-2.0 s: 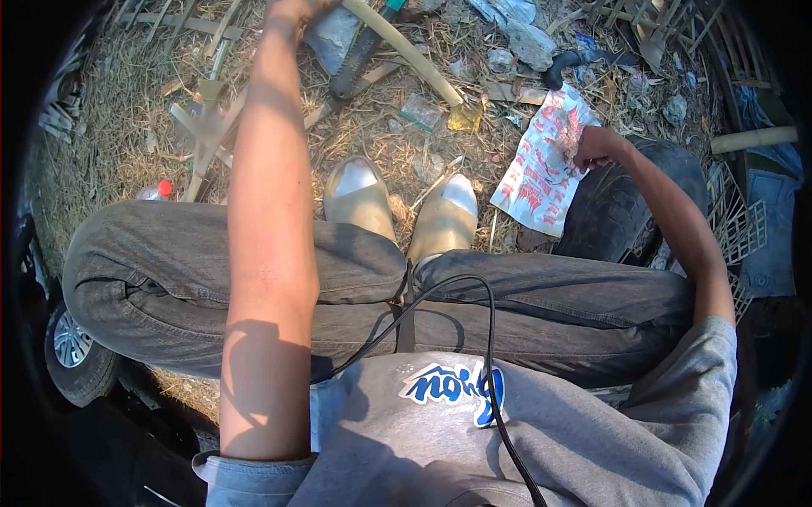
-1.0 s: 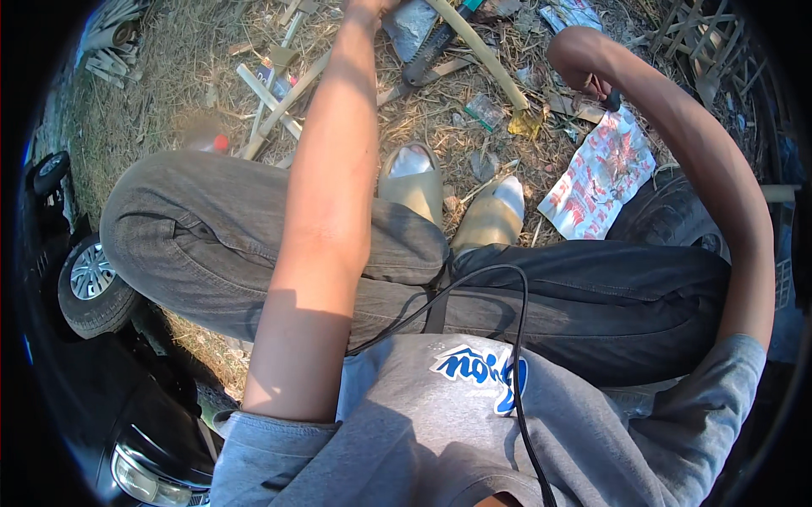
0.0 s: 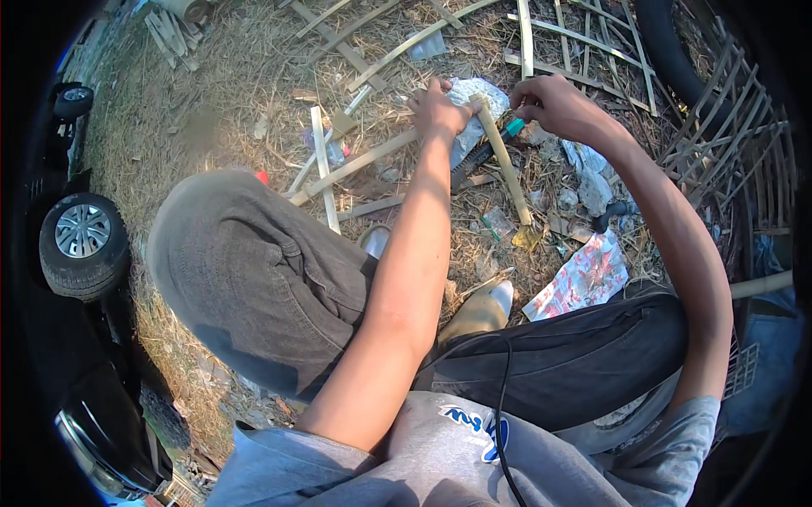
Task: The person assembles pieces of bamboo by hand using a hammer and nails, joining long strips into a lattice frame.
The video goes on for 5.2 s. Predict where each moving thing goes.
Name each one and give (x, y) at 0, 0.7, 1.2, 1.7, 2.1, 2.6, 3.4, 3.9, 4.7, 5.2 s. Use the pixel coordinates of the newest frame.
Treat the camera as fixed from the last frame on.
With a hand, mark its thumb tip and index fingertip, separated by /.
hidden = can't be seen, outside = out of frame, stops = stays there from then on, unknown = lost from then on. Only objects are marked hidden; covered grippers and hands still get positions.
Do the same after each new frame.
claw hammer with green and black handle: (495, 143) (495, 143) (508, 151) (499, 140) (512, 162) (515, 173) (515, 173) (515, 173) (522, 167) (561, 163)
short bamboo strip: (505, 160) (498, 157) (519, 159) (510, 103) (547, 124) (555, 148) (485, 128) (491, 148) (495, 146) (502, 153)
long bamboo strip: (355, 165) (344, 158) (368, 160) (368, 160) (368, 160) (360, 167) (340, 177) (349, 169) stops
left hand: (480, 108)/(445, 91) (465, 79)/(444, 96) (494, 202)/(469, 205) (508, 179)/(481, 188) (517, 226)/(485, 244) (489, 129)/(464, 126) (456, 111)/(438, 102) (467, 102)/(449, 96) (463, 99)/(454, 95) (465, 98)/(458, 96)
right hand: (522, 112)/(517, 103) (506, 125)/(509, 124) (524, 112)/(524, 112) (514, 76)/(514, 74) (578, 62)/(569, 62) (610, 123)/(611, 119) (488, 93)/(492, 92) (499, 135)/(500, 137) (535, 138)/(546, 130) (573, 133)/(580, 130)

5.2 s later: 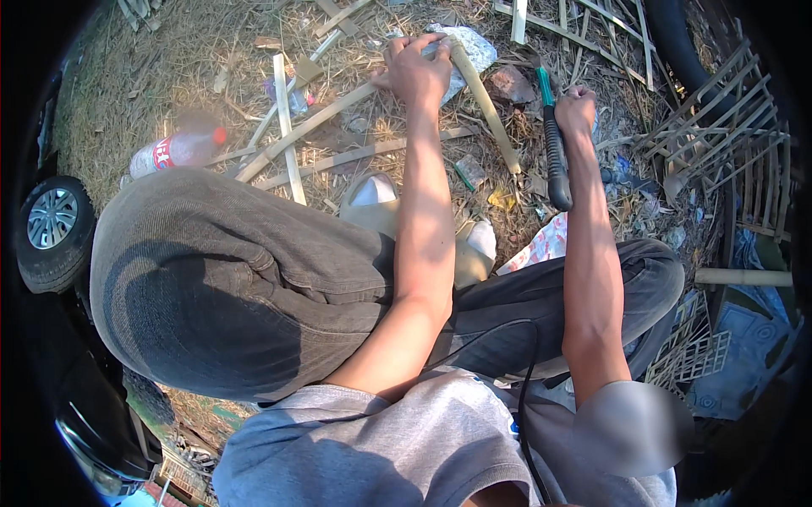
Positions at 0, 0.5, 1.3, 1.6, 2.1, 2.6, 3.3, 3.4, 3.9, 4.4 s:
claw hammer with green and black handle: (551, 123) (530, 154) (533, 146) (566, 125) stops
short bamboo strip: (487, 105) (491, 110) (486, 113) (488, 111) (488, 111) (484, 116) (485, 108) (483, 105) (494, 123) (490, 106)
long bamboo strip: (317, 119) (329, 115) (324, 116) (326, 115) (324, 112) (319, 112) (330, 97) (330, 82) (346, 87) (342, 86)
left hand: (451, 44)/(443, 41) (456, 47)/(448, 42) (450, 49)/(442, 45) (449, 47)/(441, 44) (445, 43)/(434, 41) (444, 43)/(435, 42) (433, 59)/(411, 61) (434, 55)/(412, 53) stops
right hand: (567, 94)/(574, 92) (545, 75)/(547, 71) (526, 121)/(528, 119) (557, 113)/(561, 112) (485, 43)/(488, 40) (464, 54)/(465, 50) (473, 58)/(474, 54) (475, 57)/(477, 54) (476, 56)/(480, 57) (481, 44)/(486, 45)

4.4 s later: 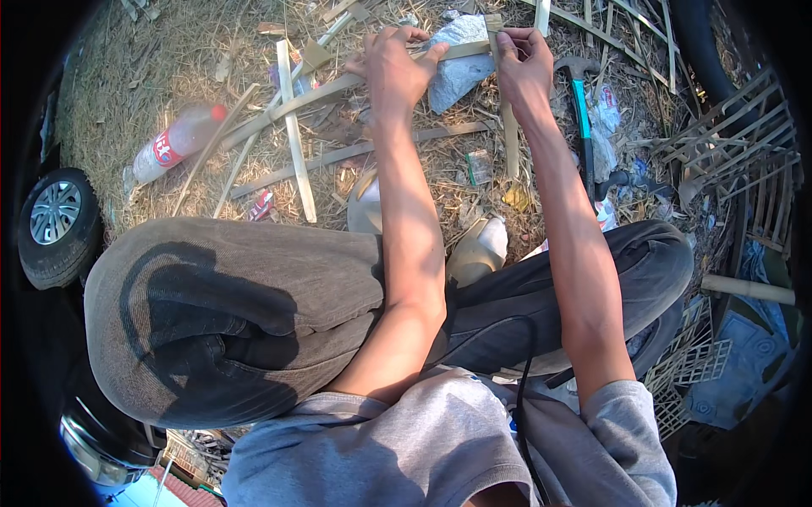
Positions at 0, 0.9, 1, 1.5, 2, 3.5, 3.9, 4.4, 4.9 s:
short bamboo strip: (507, 101) (499, 102) (499, 103) (499, 109) (494, 115) (485, 98) (490, 100) stops
long bamboo strip: (348, 81) (342, 83) (343, 81) (342, 78) (336, 79) (336, 31) (345, 37) (351, 50) (350, 40)
left hand: (450, 50)/(428, 38) (492, 70)/(477, 23) (490, 70)/(476, 24) (479, 73)/(480, 29) (476, 68)/(482, 31) (372, 13)/(361, 24) (382, 19)/(371, 33) (465, 25)/(458, 18) (494, 34)/(499, 16)
right hand: (500, 35)/(505, 36) (501, 46)/(503, 43) (500, 46)/(502, 44) (490, 51)/(495, 49) (486, 53)/(493, 51) (501, 39)/(505, 39) (503, 38)/(507, 37) (504, 31)/(508, 29) (503, 29)/(504, 26)

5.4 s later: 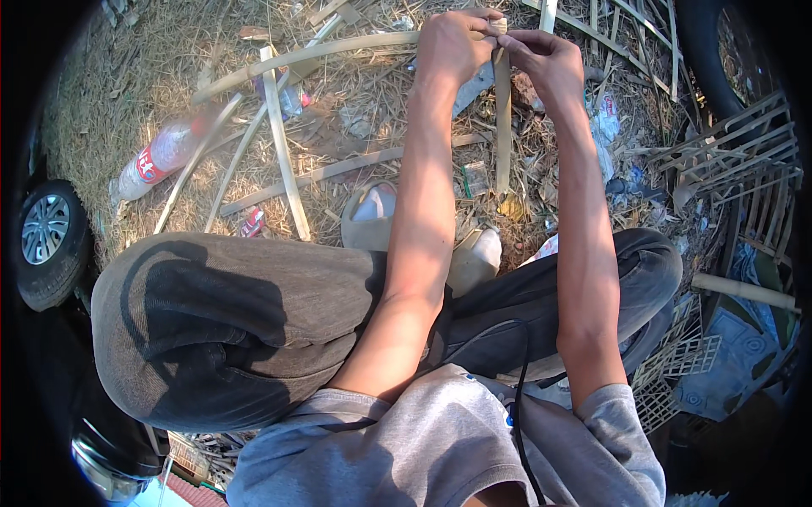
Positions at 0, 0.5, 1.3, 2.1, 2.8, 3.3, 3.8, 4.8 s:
claw hammer with green and black handle: (582, 133) (582, 130) (591, 153) (542, 148) (539, 132) (555, 119) (540, 130) (546, 120)
short bamboo strip: (504, 108) (502, 106) (521, 117) (492, 107) stops
long bamboo strip: (343, 46) (344, 44) (341, 43) (341, 32) (336, 32) (339, 32) (341, 33) (339, 24)
left hand: (496, 40)/(499, 29) (498, 39)/(497, 30) (504, 51)/(492, 28) (504, 62)/(495, 20) (496, 61)/(495, 28) (498, 62)/(503, 28) (501, 64)/(501, 26) (503, 70)/(493, 21)
right hand: (506, 42)/(511, 41) (567, 122)/(590, 127) (596, 101)/(576, 131) (544, 98)/(527, 133) (542, 88)/(521, 122) (563, 88)/(534, 130) (551, 105)/(531, 140) (548, 89)/(532, 127)

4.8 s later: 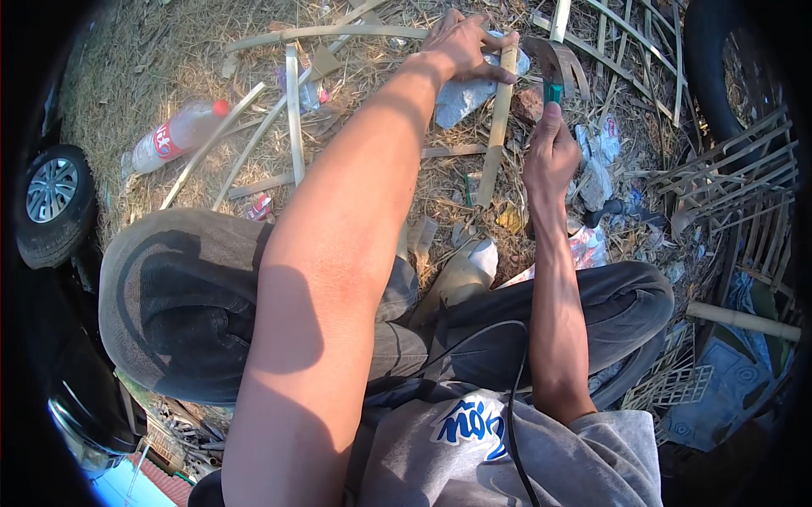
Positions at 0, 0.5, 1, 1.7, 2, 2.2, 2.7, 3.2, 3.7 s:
claw hammer with green and black handle: (548, 133) (541, 131) (554, 122) (552, 135) (558, 129) (544, 131) (556, 144) (534, 142) (560, 155)
left hand: (512, 86)/(507, 40) (515, 77)/(505, 39) (517, 61)/(492, 31) (518, 83)/(500, 36) (515, 83)/(501, 39) (516, 86)/(502, 39) (509, 88)/(507, 38) (507, 94)/(509, 36) (510, 92)/(515, 37)
right hand: (552, 104)/(535, 141) (546, 97)/(534, 134) (561, 97)/(537, 124) (541, 99)/(526, 124) (563, 103)/(538, 127) (554, 101)/(538, 135) (562, 104)/(545, 146) (533, 103)/(525, 144) (568, 104)/(551, 136)

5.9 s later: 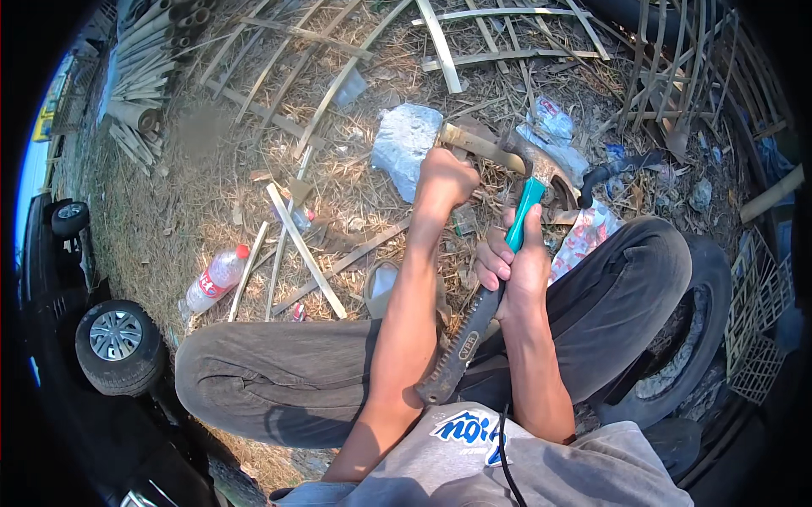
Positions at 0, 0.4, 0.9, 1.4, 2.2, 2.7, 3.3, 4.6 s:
claw hammer with green and black handle: (505, 253) (508, 255) (510, 254) (514, 245) (459, 228) (465, 232) (503, 149) (503, 122)
short bamboo strip: (497, 152) (503, 150) (502, 167) (480, 163) (436, 187) (434, 184) (436, 153) (434, 172)
long bamboo strip: (441, 196) (438, 198) (418, 221) (365, 246) (316, 117) (326, 135) (356, 118) (323, 133)
left hand: (473, 172)/(465, 179) (469, 166)/(460, 170) (463, 167)/(458, 171) (452, 167)/(437, 171) (400, 136)/(386, 113) (441, 158)/(445, 183) (434, 141)/(430, 174) (431, 172)/(436, 200)
right hand: (546, 207)/(511, 226) (543, 202)/(509, 221) (536, 192)/(507, 216) (521, 184)/(513, 206) (433, 200)/(444, 213) (449, 189)/(447, 212) (473, 111)/(500, 148) (498, 98)/(508, 149)

